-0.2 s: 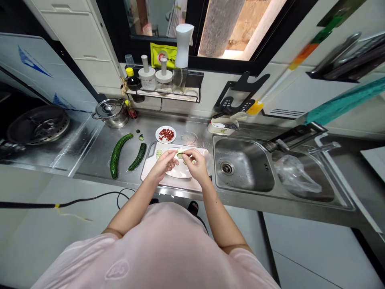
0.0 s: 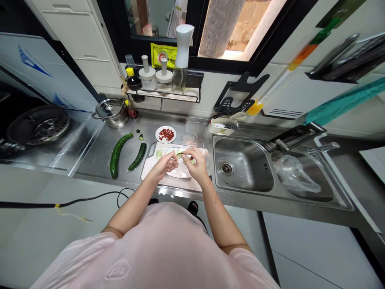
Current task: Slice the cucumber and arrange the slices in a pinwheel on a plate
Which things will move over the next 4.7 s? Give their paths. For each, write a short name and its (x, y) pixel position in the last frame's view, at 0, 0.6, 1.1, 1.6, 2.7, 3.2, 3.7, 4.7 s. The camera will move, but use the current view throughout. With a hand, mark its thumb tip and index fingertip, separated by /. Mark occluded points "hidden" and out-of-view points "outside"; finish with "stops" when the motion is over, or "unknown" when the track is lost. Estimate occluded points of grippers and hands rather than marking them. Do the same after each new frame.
thin cucumber slice: (179, 155) (180, 152) (180, 152) (180, 153) (178, 168) stops
left hand: (174, 151)/(178, 159) (179, 157)/(178, 154) (179, 158)/(178, 151) (180, 158)/(179, 151) (177, 171)/(178, 167) stops
right hand: (184, 156)/(181, 154) (181, 160)/(179, 157) (182, 160)/(179, 159) (182, 159)/(181, 162) (180, 172)/(180, 174) (180, 172)/(179, 171) stops

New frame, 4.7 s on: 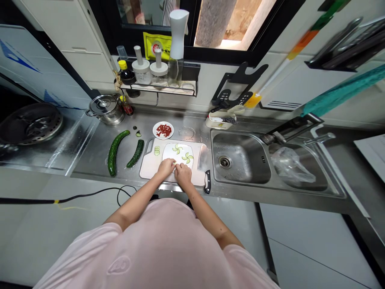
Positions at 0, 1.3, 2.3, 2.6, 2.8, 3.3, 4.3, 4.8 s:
thin cucumber slice: (157, 153) (157, 153) (157, 153) (156, 151) (157, 150) (173, 149) (178, 151) (178, 151)
left hand: (173, 165)/(176, 162) (173, 163)/(174, 160) (156, 154)/(154, 153) (156, 153)/(155, 152) (159, 151)/(157, 150) (171, 149)/(169, 146) (173, 147)/(173, 149) (176, 147)/(179, 147)
right hand: (177, 169)/(176, 167) (181, 167)/(179, 164) (187, 168)/(184, 165) (187, 168)/(185, 166) (188, 168)/(184, 166) (187, 156)/(184, 153) (182, 150)/(181, 150) (182, 151)/(179, 150)

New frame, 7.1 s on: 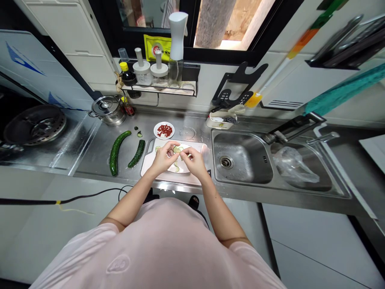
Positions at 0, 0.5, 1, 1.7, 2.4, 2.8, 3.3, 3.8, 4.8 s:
thin cucumber slice: (177, 150) (178, 151) (177, 162) (177, 166) stops
left hand: (179, 154)/(179, 146) (179, 154)/(177, 148) (175, 164)/(175, 162) (175, 166)/(175, 166) (175, 168)/(178, 168) stops
right hand: (182, 153)/(181, 155) (183, 154)/(182, 152) (182, 161)/(180, 161) (181, 163)/(179, 164) (180, 164)/(179, 164) (180, 164)/(179, 164) (180, 164)/(179, 165) (180, 166)/(180, 167) (179, 167)/(179, 167)

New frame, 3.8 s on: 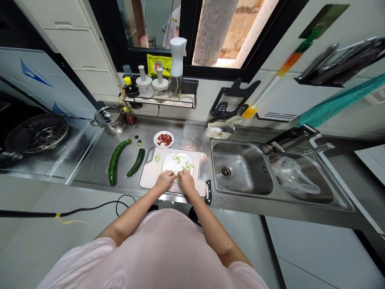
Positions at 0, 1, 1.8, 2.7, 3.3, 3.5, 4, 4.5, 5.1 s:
thin cucumber slice: (158, 158) (158, 158) (158, 158) (158, 158) (158, 158) (157, 158) (160, 158) (177, 165) (177, 166)
left hand: (173, 179)/(177, 178) (173, 179)/(176, 179) (171, 173)/(174, 171) (157, 161)/(155, 159) (156, 161)/(155, 159) (156, 161)/(156, 159) (160, 158)/(160, 157) (179, 167)/(179, 165) (176, 164)/(175, 167)
right hand: (179, 176)/(179, 177) (179, 177)/(178, 176) (181, 174)/(180, 170) (184, 175)/(182, 173) (184, 177)/(182, 175) (185, 177)/(182, 175) (185, 175)/(182, 173) (181, 167)/(179, 166) (181, 168)/(179, 168)

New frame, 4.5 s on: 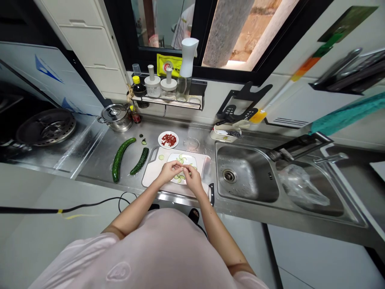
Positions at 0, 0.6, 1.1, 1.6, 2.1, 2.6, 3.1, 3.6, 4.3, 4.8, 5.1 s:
thin cucumber slice: (182, 166) (181, 168) (179, 170) (177, 169) (174, 166) (174, 164) (173, 163) stops
left hand: (183, 169)/(183, 167) (180, 165)/(179, 168) (179, 167)/(180, 172) (177, 170)/(176, 169) (174, 167)/(173, 164) (173, 166)/(173, 161) (174, 165)/(173, 159) (174, 165)/(174, 158) (171, 162)/(171, 159) stops
right hand: (185, 169)/(183, 167) (185, 169)/(183, 170) (182, 172)/(179, 170) (180, 172)/(177, 172) (176, 169)/(175, 170) (176, 167)/(174, 168) (175, 166)/(175, 168) (175, 165)/(175, 167) (174, 164)/(173, 166) stops

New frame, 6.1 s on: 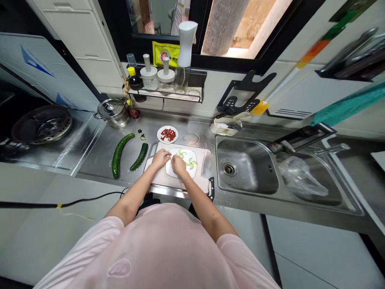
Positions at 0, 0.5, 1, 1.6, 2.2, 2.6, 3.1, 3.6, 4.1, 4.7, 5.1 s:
left hand: (170, 157)/(171, 155) (170, 157)/(171, 155) (170, 158)/(171, 155) (170, 157)/(171, 155) (170, 157)/(171, 155) (170, 157)/(172, 155) (170, 156)/(171, 154) (156, 154)/(157, 151) (160, 154)/(159, 152) (160, 154)/(160, 151) (164, 151)/(161, 150)
right hand: (173, 159)/(173, 159) (173, 160)/(172, 160) (173, 160)/(173, 160) (172, 161)/(171, 159) (172, 161)/(172, 159) (173, 161)/(172, 160) (173, 161)/(173, 160) (189, 164)/(186, 162) (197, 170)/(194, 169) (195, 173)/(192, 171) (195, 173)/(192, 171)

